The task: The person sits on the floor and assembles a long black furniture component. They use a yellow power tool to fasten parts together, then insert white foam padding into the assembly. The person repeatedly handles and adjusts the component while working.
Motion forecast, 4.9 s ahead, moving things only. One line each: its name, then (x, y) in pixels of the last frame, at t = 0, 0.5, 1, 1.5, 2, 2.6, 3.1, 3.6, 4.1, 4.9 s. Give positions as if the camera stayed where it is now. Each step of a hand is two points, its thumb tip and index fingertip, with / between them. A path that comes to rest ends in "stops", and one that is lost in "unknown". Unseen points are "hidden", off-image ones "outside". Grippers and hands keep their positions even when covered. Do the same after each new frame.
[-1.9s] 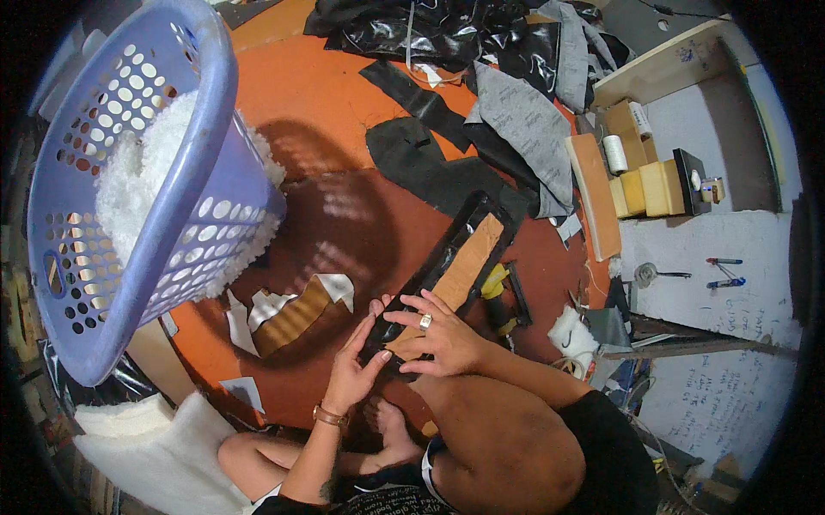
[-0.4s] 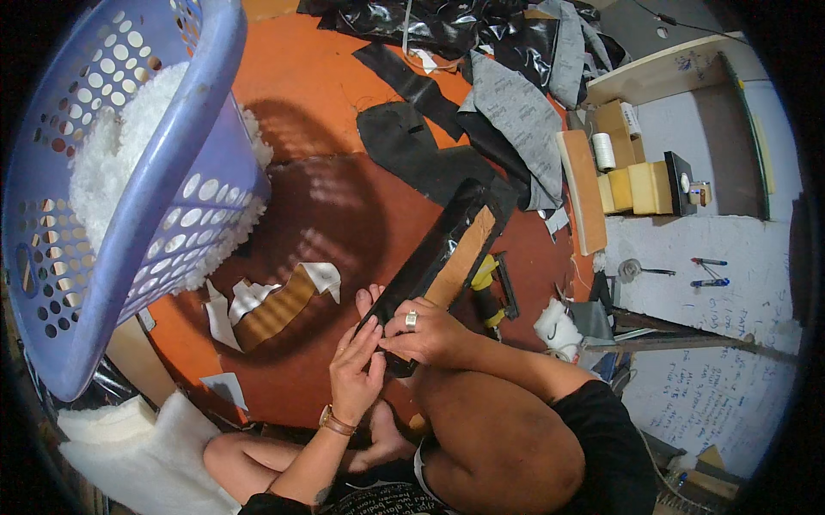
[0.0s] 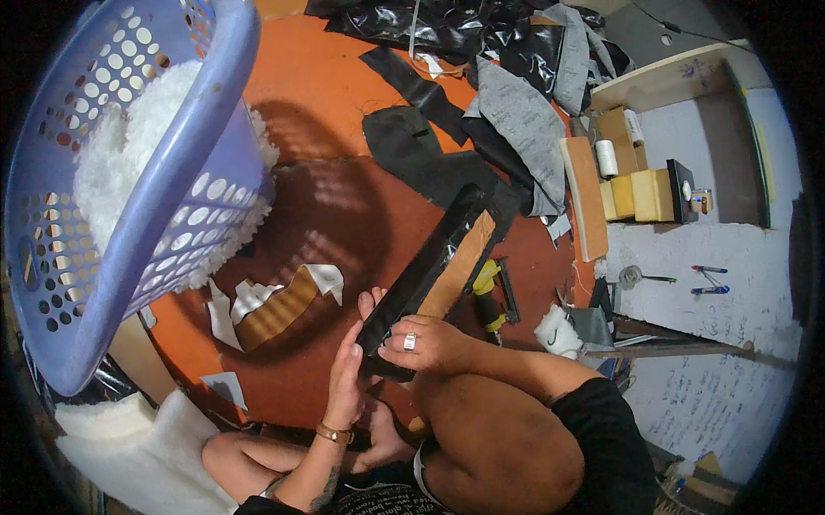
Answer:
long black upholstered wooden panel: (433, 274) (441, 231) (439, 228) (405, 200) (404, 197) (406, 198) (403, 197) (404, 203) (403, 200) (330, 283)
left hand: (365, 349)/(365, 320) (385, 316)/(387, 273) (379, 294)/(372, 258) (376, 298)/(371, 255) (373, 300)/(370, 261) (369, 303)/(371, 266) (370, 301)/(372, 264) (374, 304)/(350, 274) (376, 292)/(353, 264) (313, 366)/(212, 338)
right hand: (402, 360)/(384, 352) (399, 320)/(389, 308) (434, 275)/(435, 268) (414, 254)/(409, 246) (380, 284)/(387, 303) (377, 288)/(381, 300) (376, 294)/(383, 302) (379, 292)/(387, 298) (418, 281)/(422, 275) (468, 294)/(491, 267)

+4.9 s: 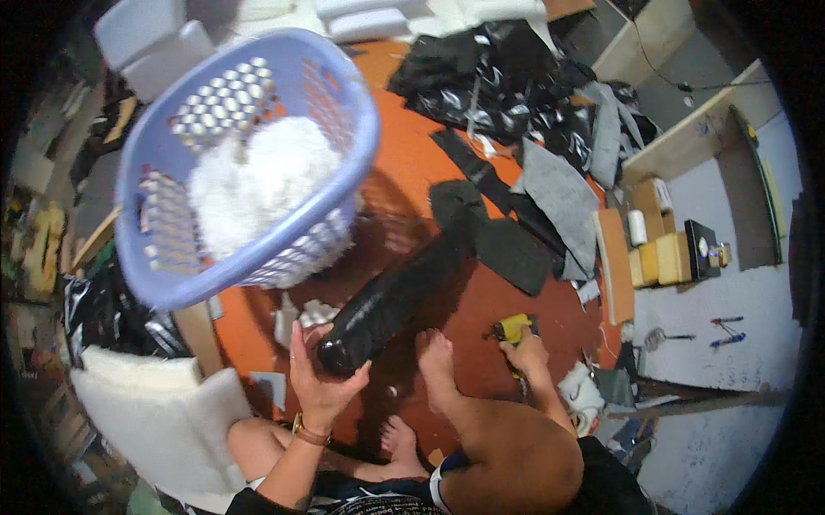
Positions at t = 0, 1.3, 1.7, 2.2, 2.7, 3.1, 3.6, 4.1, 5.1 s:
long black upholstered wooden panel: (393, 299) (306, 386) (266, 449) outside outside outside outside outside (338, 505)
left hand: (364, 364)/(293, 317) (299, 423)/(262, 401) (255, 463)/(230, 436) outside/(106, 480) (374, 493)/(362, 458) outside/(379, 514) outside (369, 513)/(352, 506) (404, 503)/(357, 448)
right hand: (502, 344)/(525, 324) (325, 396)/(304, 346) (276, 468)/(250, 404) outside/(218, 485) outside/(407, 507) outside/(399, 511) outside/(396, 511) (376, 504)/(376, 493) (398, 495)/(386, 479)

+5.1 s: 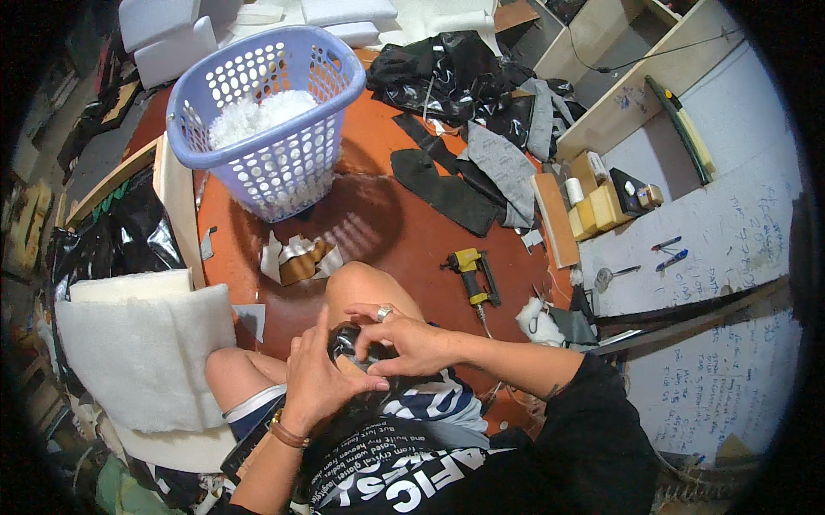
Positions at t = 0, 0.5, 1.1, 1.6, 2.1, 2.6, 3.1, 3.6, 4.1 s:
long black upholstered wooden panel: (316, 393) (339, 391) (319, 402) (302, 419) (318, 410) (157, 317) (193, 332) (209, 366) (260, 333)
yellow pneumatic staple gun: (472, 273) (475, 266) (464, 301) (437, 403) (486, 346) (463, 346) stops
left hand: (381, 387)/(335, 324) (372, 384)/(342, 327) (376, 376)/(340, 324) (381, 380)/(346, 327) (341, 406)/(329, 357) (156, 358)/(139, 313) (123, 410)/(124, 358) (113, 399)/(117, 338) (224, 348)/(251, 316)
right hand: (375, 374)/(362, 355) (451, 269)/(463, 257) (458, 313)/(460, 301) (447, 434)/(435, 405) (479, 374)/(471, 339) (422, 316)/(429, 283) (345, 322)/(326, 250) (343, 419)/(305, 334) (319, 395)/(302, 316)

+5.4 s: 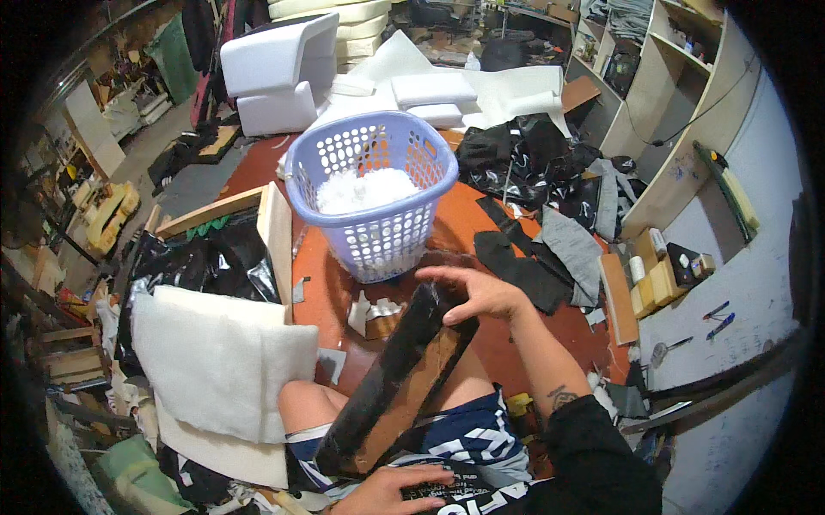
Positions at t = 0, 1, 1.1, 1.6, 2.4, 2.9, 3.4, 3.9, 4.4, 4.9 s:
long black upholstered wooden panel: (397, 380) (407, 368) (405, 369) (411, 360) (409, 363) (408, 365) (404, 372) (401, 377) (409, 370) (408, 372)
yellow pneumatic staple gun: (521, 409) (521, 409) (521, 409) (521, 409) (521, 409) (524, 409) (475, 384) (457, 385) (515, 350) (512, 399)
left hand: (427, 482)/(437, 456) (410, 403)/(377, 340) (410, 403)/(377, 341) (400, 401)/(383, 343) (400, 405)/(400, 366) (411, 402)/(420, 368) (412, 399)/(427, 368) (412, 400)/(426, 371) (420, 391)/(409, 345) (429, 366)/(399, 307)
right hand: (447, 322)/(421, 272) (437, 355)/(433, 359) (428, 365)/(425, 369) (390, 367)/(393, 382) (491, 370)/(497, 368) (509, 422)/(537, 399) (482, 415)/(478, 390) (469, 412)/(467, 393) (511, 374)/(515, 360) (506, 380)/(509, 374)

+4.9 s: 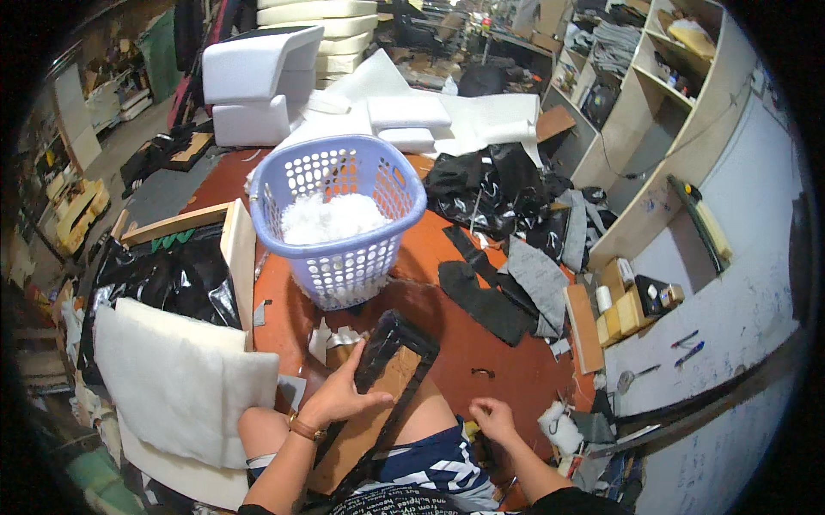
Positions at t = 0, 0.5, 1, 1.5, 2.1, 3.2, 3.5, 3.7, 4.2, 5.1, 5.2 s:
long black upholstered wooden panel: (370, 406) (370, 412) (366, 412) (393, 390) (373, 413) (363, 420) (353, 424) (357, 415) (387, 381) (376, 390) (374, 387)
yellow pneumatic staple gun: (477, 438) (477, 438) (477, 438) (478, 432) (479, 429) (466, 410) (507, 398) (510, 430) (493, 438) stops
left hand: (391, 401)/(361, 339) (389, 429)/(368, 373) (389, 429)/(392, 386) (391, 413)/(403, 382) (393, 423)/(411, 393) (389, 435)/(401, 403) (312, 507)/(294, 457) (316, 508)/(284, 461) (389, 482)/(347, 434) (387, 450)/(361, 427) (389, 451)/(344, 411)
right hand: (469, 411)/(472, 404) (401, 398)/(395, 409) (398, 394)/(397, 407) (463, 421)/(467, 417) (464, 438)/(466, 431) (460, 436)/(462, 413) (503, 417)/(512, 403) (501, 440)/(516, 428) (461, 366)/(462, 359) (398, 402)/(393, 379) (398, 413)/(397, 391)

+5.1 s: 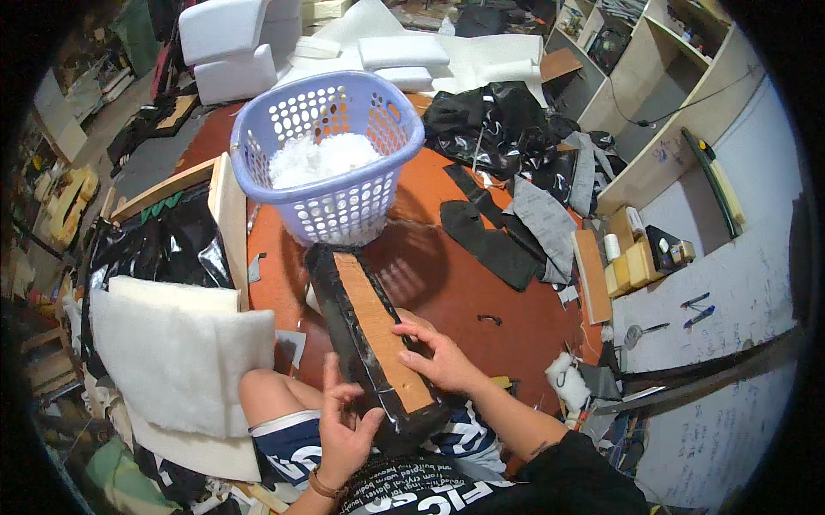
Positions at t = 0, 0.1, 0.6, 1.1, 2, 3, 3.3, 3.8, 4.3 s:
long black upholstered wooden panel: (374, 345) (372, 342) (380, 359) (424, 369) (425, 379) (329, 357) (302, 340) (276, 340) (302, 364)
left hand: (388, 413)/(359, 388) (389, 414)/(341, 370) (337, 457)/(331, 384) (383, 463)/(350, 391) (376, 461)/(374, 453) (279, 354)/(314, 323) (281, 360)/(283, 329) (241, 350)/(240, 329) (250, 362)/(281, 345)
right hand: (399, 358)/(393, 332) (399, 369)/(398, 345) (468, 305)/(481, 278) (395, 435)/(377, 389) (421, 431)/(392, 371) (347, 410)/(355, 317) (305, 397)/(286, 340) (391, 491)/(364, 467) (354, 362)/(326, 338)

